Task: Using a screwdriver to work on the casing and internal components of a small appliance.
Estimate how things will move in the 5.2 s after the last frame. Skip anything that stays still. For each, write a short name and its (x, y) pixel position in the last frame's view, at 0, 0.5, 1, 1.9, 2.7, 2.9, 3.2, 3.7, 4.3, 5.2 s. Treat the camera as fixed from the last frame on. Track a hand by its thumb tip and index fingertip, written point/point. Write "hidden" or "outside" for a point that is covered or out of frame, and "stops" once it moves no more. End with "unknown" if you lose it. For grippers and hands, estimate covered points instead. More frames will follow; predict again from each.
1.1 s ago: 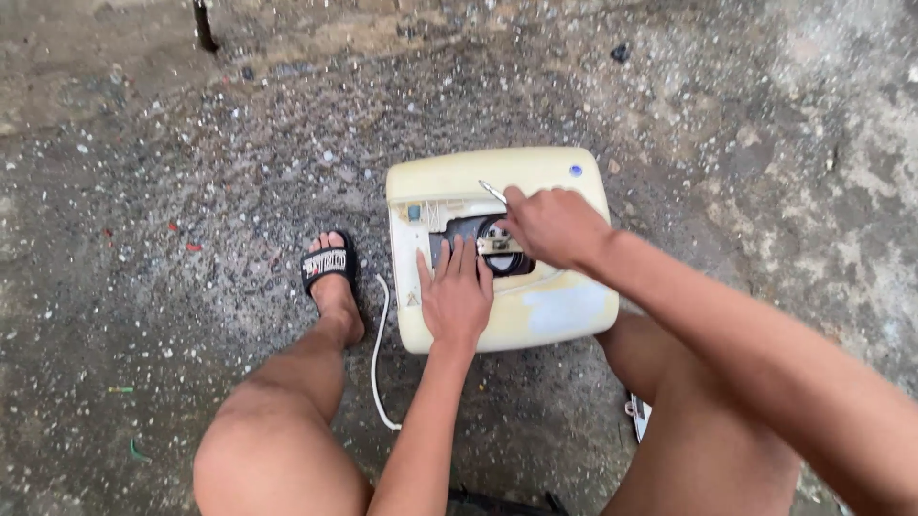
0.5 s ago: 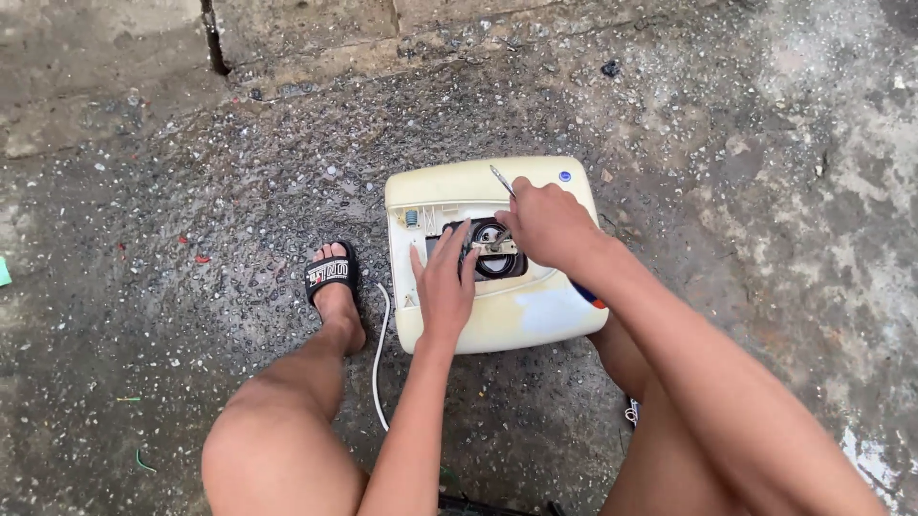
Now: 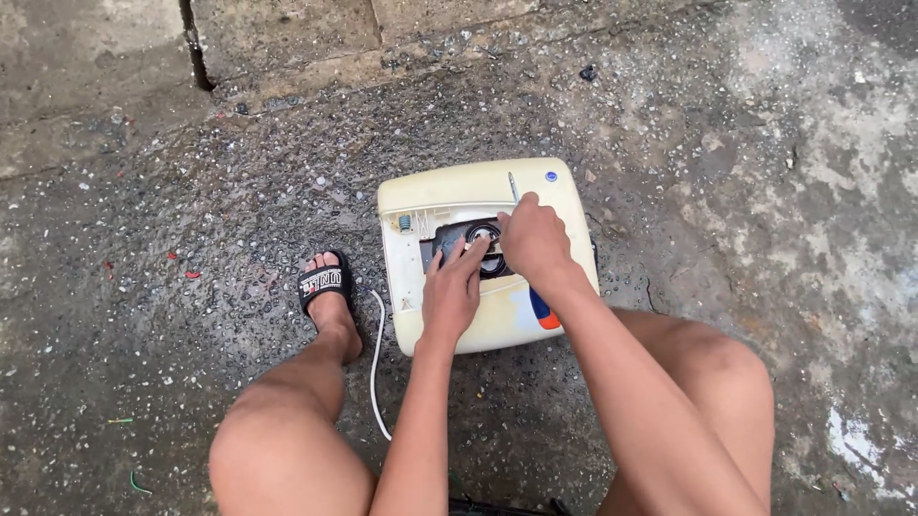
screwdriver with blue and orange handle: (529, 251) (525, 250) (532, 250) (528, 270) (522, 257) (528, 259) (536, 245) (535, 234) (523, 255) (529, 251)
right hand: (506, 212)/(525, 222) (494, 218)/(517, 221) (498, 226)/(516, 222) (500, 230)/(519, 233) (505, 211)/(516, 229) (502, 218)/(518, 232) (502, 217)/(524, 219) (499, 230)/(512, 221) (507, 215)/(520, 225) (500, 219)/(520, 218)

